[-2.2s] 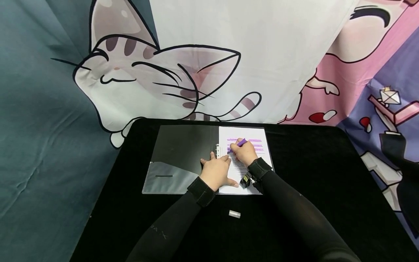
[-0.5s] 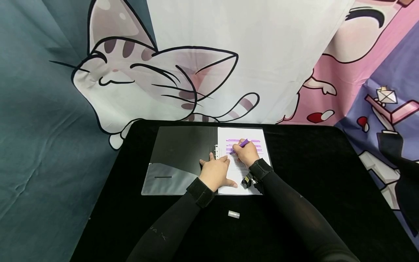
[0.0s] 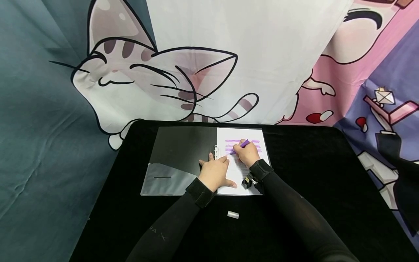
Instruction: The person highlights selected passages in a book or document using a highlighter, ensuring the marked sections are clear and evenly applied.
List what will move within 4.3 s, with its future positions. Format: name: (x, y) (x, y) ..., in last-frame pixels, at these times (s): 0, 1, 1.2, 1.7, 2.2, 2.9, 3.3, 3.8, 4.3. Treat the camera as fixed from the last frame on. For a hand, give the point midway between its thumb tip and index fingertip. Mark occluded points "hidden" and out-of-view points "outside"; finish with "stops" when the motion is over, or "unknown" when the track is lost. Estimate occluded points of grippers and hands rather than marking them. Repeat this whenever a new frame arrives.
purple highlighter: (241, 146) (243, 146) (243, 147) (245, 147) (246, 147) (247, 147) stops
right hand: (232, 150) (234, 149) (234, 149) (236, 149) (237, 149) (238, 149) stops

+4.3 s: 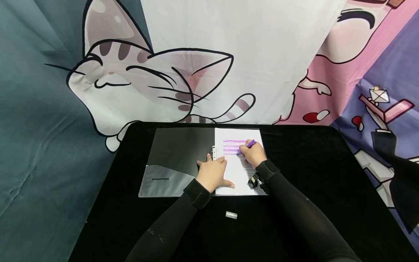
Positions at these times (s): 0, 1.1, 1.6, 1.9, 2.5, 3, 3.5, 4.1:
purple highlighter: (247, 147) (250, 147) (251, 147) (253, 147) (254, 146) (255, 147) stops
right hand: (239, 150) (241, 149) (243, 150) (244, 150) (244, 150) (246, 150) stops

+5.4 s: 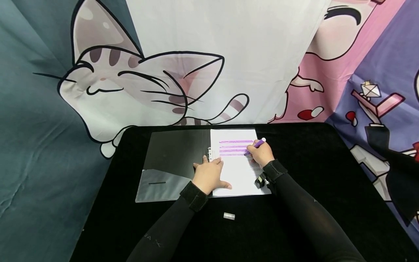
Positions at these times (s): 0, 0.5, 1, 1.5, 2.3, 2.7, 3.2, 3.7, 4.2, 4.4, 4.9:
purple highlighter: (256, 146) (258, 146) (259, 146) (259, 146) (261, 146) (263, 146) (264, 145) (265, 146) stops
right hand: (247, 150) (247, 150) (248, 150) (249, 150) (251, 149) (253, 149) (254, 149) (255, 149) stops

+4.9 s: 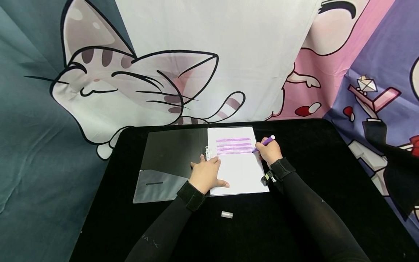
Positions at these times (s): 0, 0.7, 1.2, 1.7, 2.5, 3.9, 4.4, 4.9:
purple highlighter: (264, 144) (266, 143) (267, 144) (246, 140) (228, 145) stops
right hand: (255, 147) (256, 147) (256, 147) (236, 143) (218, 149) stops

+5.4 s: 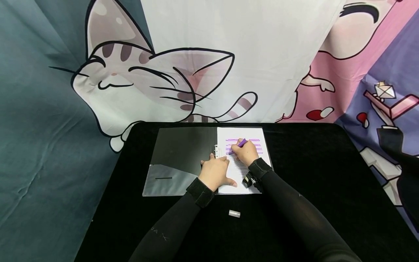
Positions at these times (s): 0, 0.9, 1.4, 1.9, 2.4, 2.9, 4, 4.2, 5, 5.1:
purple highlighter: (239, 146) (241, 146) (243, 146) (244, 146) (245, 146) (246, 146) stops
right hand: (231, 149) (233, 149) (234, 149) (235, 148) (237, 149) (238, 149) (239, 149) stops

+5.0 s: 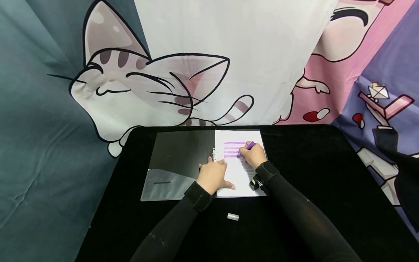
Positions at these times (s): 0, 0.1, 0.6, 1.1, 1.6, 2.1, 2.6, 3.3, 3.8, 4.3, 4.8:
purple highlighter: (247, 148) (247, 148) (249, 148) (250, 148) (249, 148) (250, 148) (252, 148) (254, 147) (255, 147) stops
right hand: (239, 152) (240, 151) (240, 152) (241, 152) (241, 152) (242, 152) (244, 151) (245, 151) stops

